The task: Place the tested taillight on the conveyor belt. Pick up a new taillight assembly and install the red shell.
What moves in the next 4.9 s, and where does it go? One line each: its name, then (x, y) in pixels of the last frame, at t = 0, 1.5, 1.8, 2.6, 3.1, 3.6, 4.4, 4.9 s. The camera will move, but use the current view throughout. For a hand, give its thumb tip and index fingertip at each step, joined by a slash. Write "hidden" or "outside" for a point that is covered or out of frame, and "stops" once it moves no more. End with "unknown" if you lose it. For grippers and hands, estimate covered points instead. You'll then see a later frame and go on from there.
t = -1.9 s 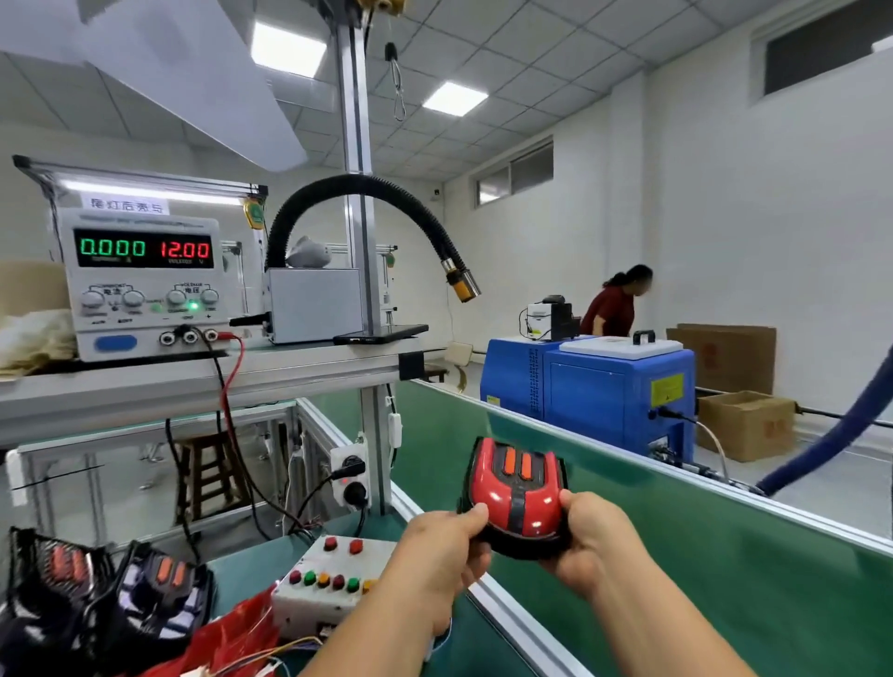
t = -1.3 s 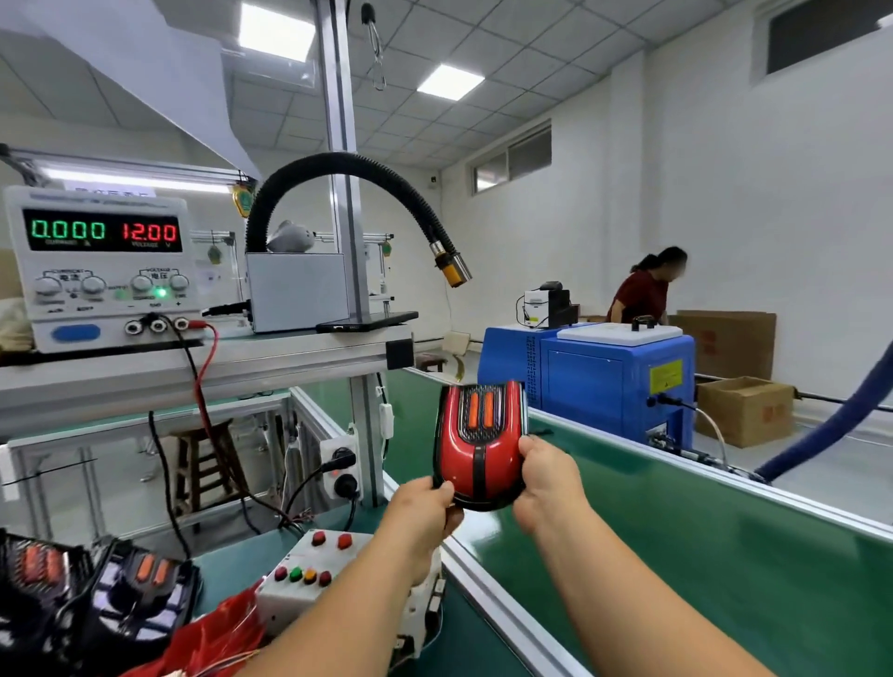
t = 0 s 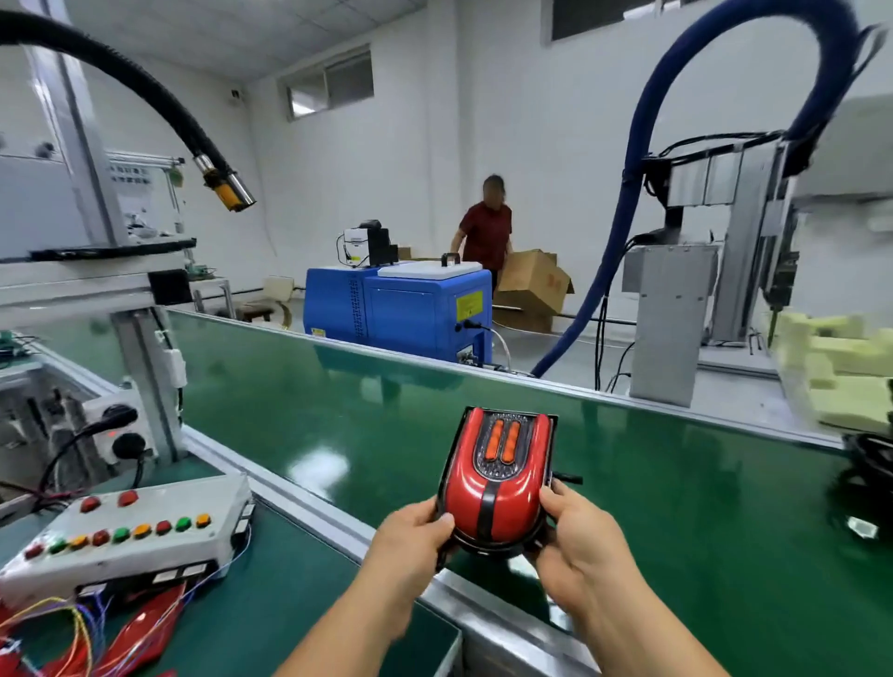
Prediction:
left hand: (452, 520)/(477, 512) (229, 580)/(244, 528) outside unknown
right hand: (533, 492)/(515, 474) (267, 569)/(256, 592) outside outside outside outside outside outside

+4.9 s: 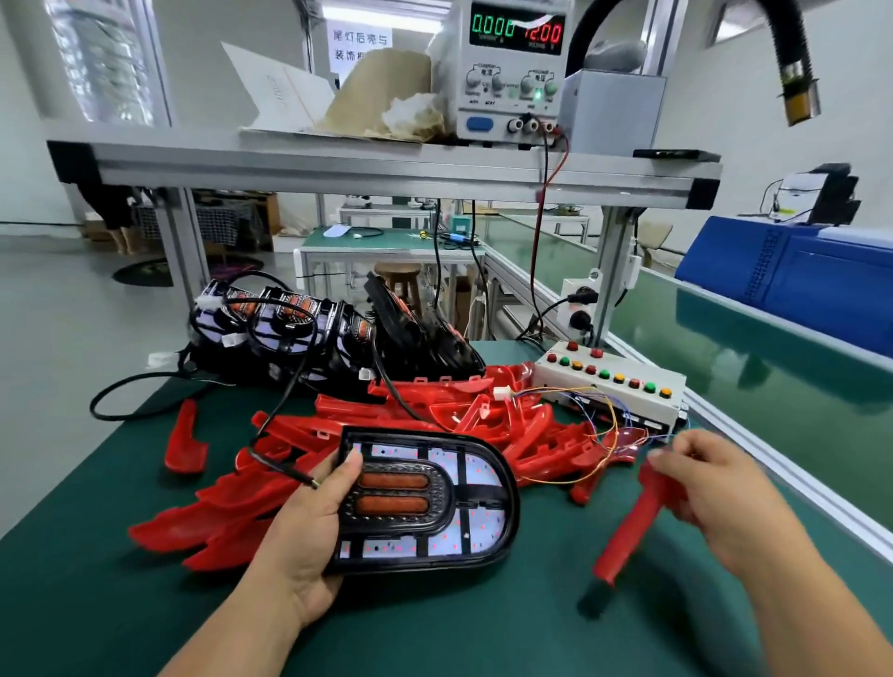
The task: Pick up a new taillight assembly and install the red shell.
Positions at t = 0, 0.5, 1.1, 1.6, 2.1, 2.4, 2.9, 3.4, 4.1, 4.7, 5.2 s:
black taillight assembly with cable: (423, 500) (411, 490) (415, 491) (411, 478) (431, 482) (422, 479) (427, 478) (418, 475) (419, 455) (446, 428) (364, 424)
curved red shell piece: (639, 516) (449, 494) (435, 530) (430, 521) (467, 586) (467, 586) (503, 613) (434, 526) (432, 498) (449, 477) (369, 472)
left hand: (364, 452)/(391, 447) (359, 446)/(379, 435) (357, 444)/(377, 436) (343, 442)/(373, 434) (358, 444)/(390, 434) (359, 442)/(381, 434) (364, 443)/(387, 434) (366, 439)/(390, 431) (398, 516)/(390, 436) (385, 470)/(355, 396) (395, 468)/(383, 428)
right hand: (647, 458)/(671, 456) (483, 477)/(493, 447) (492, 507)/(485, 496) (488, 486)/(489, 467) (487, 478)/(482, 481) (453, 580)/(424, 528) (467, 599)/(491, 596) (474, 469)/(490, 490) (478, 462)/(521, 459) (504, 452)/(477, 431) (415, 455)/(398, 432)

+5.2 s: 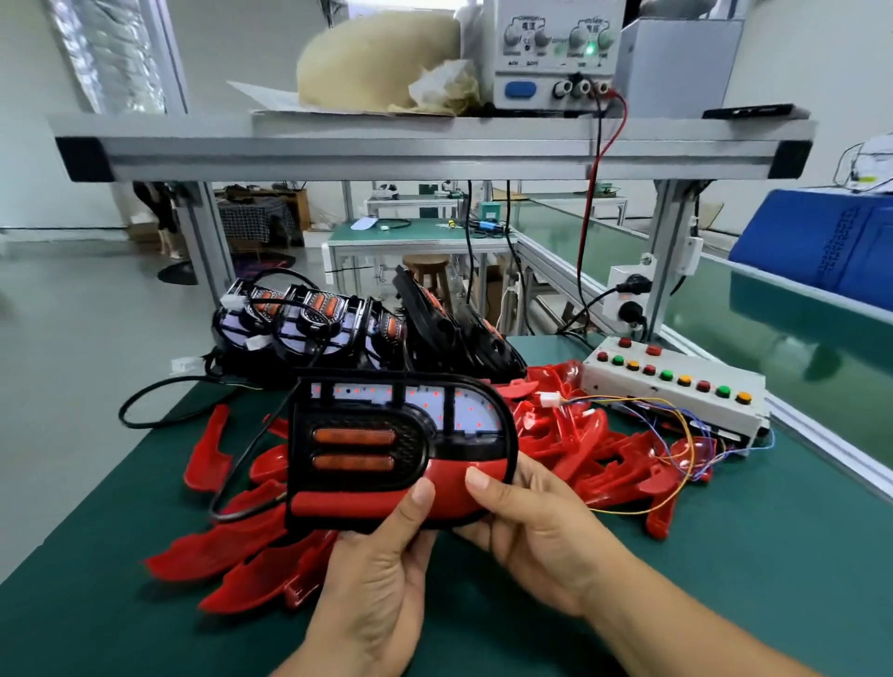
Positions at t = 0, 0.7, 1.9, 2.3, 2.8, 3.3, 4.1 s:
black taillight assembly with cable: (398, 449) (416, 447) (439, 481) (449, 520) (445, 522) (445, 526) (449, 531)
curved red shell piece: (405, 497) (417, 498) (455, 524) (469, 569) (469, 567) (468, 567) (468, 576)
curved red shell piece: hidden hidden hidden (597, 442) (584, 378) (386, 414) (457, 450)
left hand: (435, 497)/(419, 447) (448, 489)/(438, 441) (374, 397)/(391, 393) (394, 427)/(404, 431) (393, 432)/(409, 437) (338, 385)/(417, 440) (365, 396)/(406, 434)
right hand: (457, 483)/(437, 451) (464, 496)/(452, 446) (496, 504)/(477, 475) (573, 412)/(600, 444) (590, 337)/(594, 351) (341, 428)/(385, 398) (504, 494)/(483, 430)

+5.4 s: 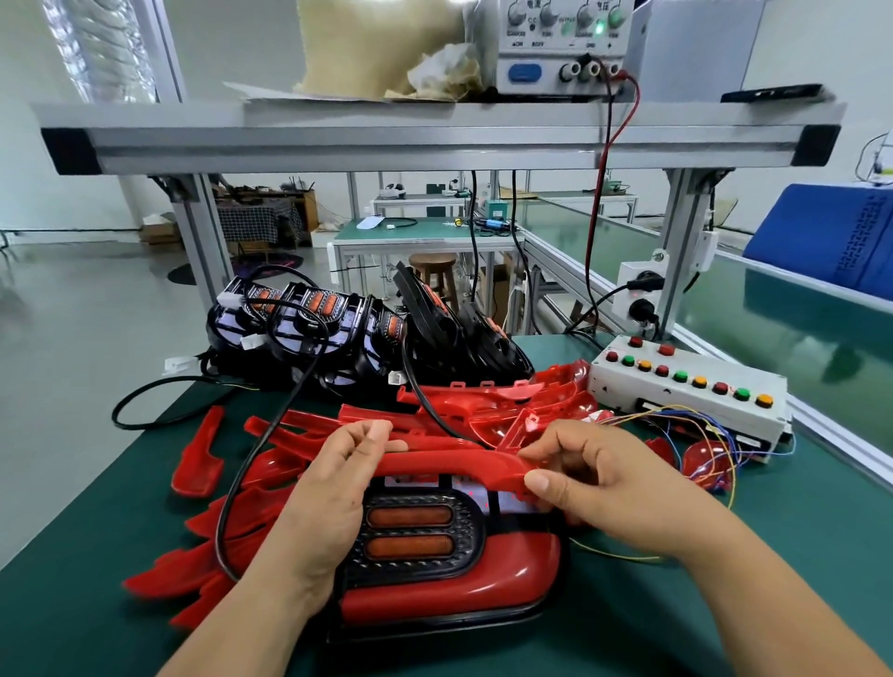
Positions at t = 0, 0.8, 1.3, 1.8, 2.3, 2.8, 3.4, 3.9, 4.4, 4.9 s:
black taillight assembly with cable: (441, 542) (441, 546) (437, 541) (436, 539) (436, 524) (440, 517) (443, 517) (439, 516) (440, 516) (449, 516)
curved red shell piece: (460, 586) (460, 593) (456, 586) (456, 585) (454, 572) (460, 566) (465, 568) (461, 567) (462, 567) (471, 564)
curved red shell piece: (458, 462) (450, 483) (451, 476) (452, 475) (443, 474) (447, 463) (452, 463) (447, 464) (449, 460) (455, 457)
left hand: (379, 425)/(405, 426) (428, 489)/(418, 456) (417, 476)/(420, 463) (406, 462)/(413, 443) (420, 491)/(411, 425) (418, 482)/(399, 436) (423, 482)/(403, 442) (404, 475)/(391, 440) (407, 474)/(393, 439) (408, 457)/(400, 407)
right hand: (521, 476)/(519, 468) (505, 506)/(505, 452) (496, 501)/(483, 450) (490, 492)/(484, 430) (507, 478)/(484, 442) (501, 452)/(484, 430) (493, 475)/(487, 440) (506, 474)/(480, 446) (495, 455)/(480, 438) (490, 464)/(482, 444)

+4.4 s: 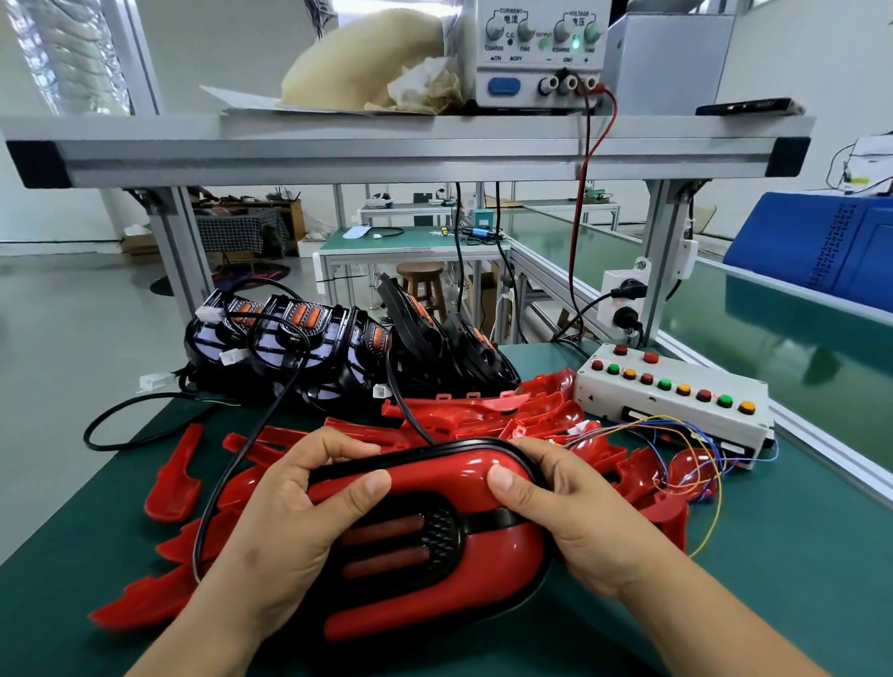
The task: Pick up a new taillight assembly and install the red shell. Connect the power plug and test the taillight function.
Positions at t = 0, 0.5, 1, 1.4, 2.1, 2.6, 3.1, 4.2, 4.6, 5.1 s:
black taillight assembly with cable: (424, 536) (433, 536) (432, 530) (430, 535) (430, 533) (435, 512) (437, 499) (454, 581) stops
curved red shell piece: (446, 589) (456, 586) (450, 584) (448, 589) (449, 586) (455, 566) (455, 553) (476, 628) stops
curved red shell piece: (433, 477) (439, 474) (438, 467) (436, 472) (438, 470) (446, 451) (446, 438) (465, 518) stops
white power plug with colored wires: hidden hidden hidden hidden hidden hidden hidden (541, 451) (543, 449) (551, 410)
left hand: (389, 495)/(376, 457) (389, 478)/(383, 423) (373, 456)/(378, 445) (392, 483)/(378, 454) (390, 472)/(375, 446) (347, 431)/(385, 422) (334, 413)/(391, 416) (374, 484)/(386, 491) (266, 382)/(275, 373) (314, 300)/(331, 293)
right hand: (479, 471)/(465, 453) (474, 481)/(467, 459) (482, 485)/(464, 456) (477, 493)/(464, 466) (473, 480)/(463, 458) (487, 475)/(472, 457) (498, 455)/(472, 452) (535, 440)/(537, 446) (557, 433)/(555, 422) (566, 416)/(567, 419)

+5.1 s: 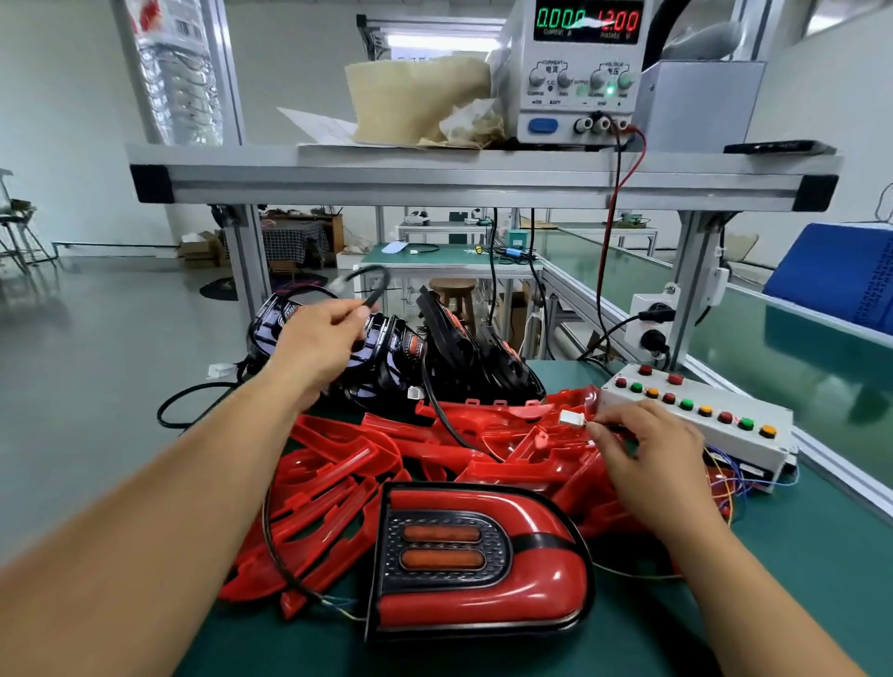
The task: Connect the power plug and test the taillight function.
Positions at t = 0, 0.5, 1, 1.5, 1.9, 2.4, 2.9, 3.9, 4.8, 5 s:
black taillight assembly with cable: (474, 558) (474, 558) (474, 558) (474, 558) (474, 558) (474, 558) (474, 558) (474, 558) (462, 515) (455, 506)
curved red shell piece: (491, 602) (491, 602) (491, 602) (491, 602) (491, 602) (491, 602) (491, 602) (491, 602) (473, 559) (466, 550)
curved red shell piece: (486, 504) (486, 504) (486, 504) (486, 504) (486, 504) (486, 504) (486, 504) (486, 504) (484, 469) (479, 461)
white power plug with colored wires: (572, 417) (576, 430) (569, 431) (585, 400) (574, 408) (557, 421) (551, 427) (543, 438) (552, 448) (552, 448)
left hand: (365, 305)/(379, 301) (347, 427)/(379, 421) (507, 401)/(514, 389) (505, 390)/(549, 379) (531, 384)/(520, 409) (535, 393)/(509, 423) (538, 405)/(528, 428) (455, 393)/(467, 378) (413, 430)/(414, 435) (405, 432)/(409, 436)
right hand: (586, 424)/(586, 426) (593, 427)/(594, 432) (589, 427)/(588, 430) (597, 412)/(602, 414) (587, 415)/(593, 414) (572, 428)/(579, 434) (564, 434)/(574, 443) (558, 438)/(556, 444) (610, 407)/(613, 410) (582, 388)/(611, 379)

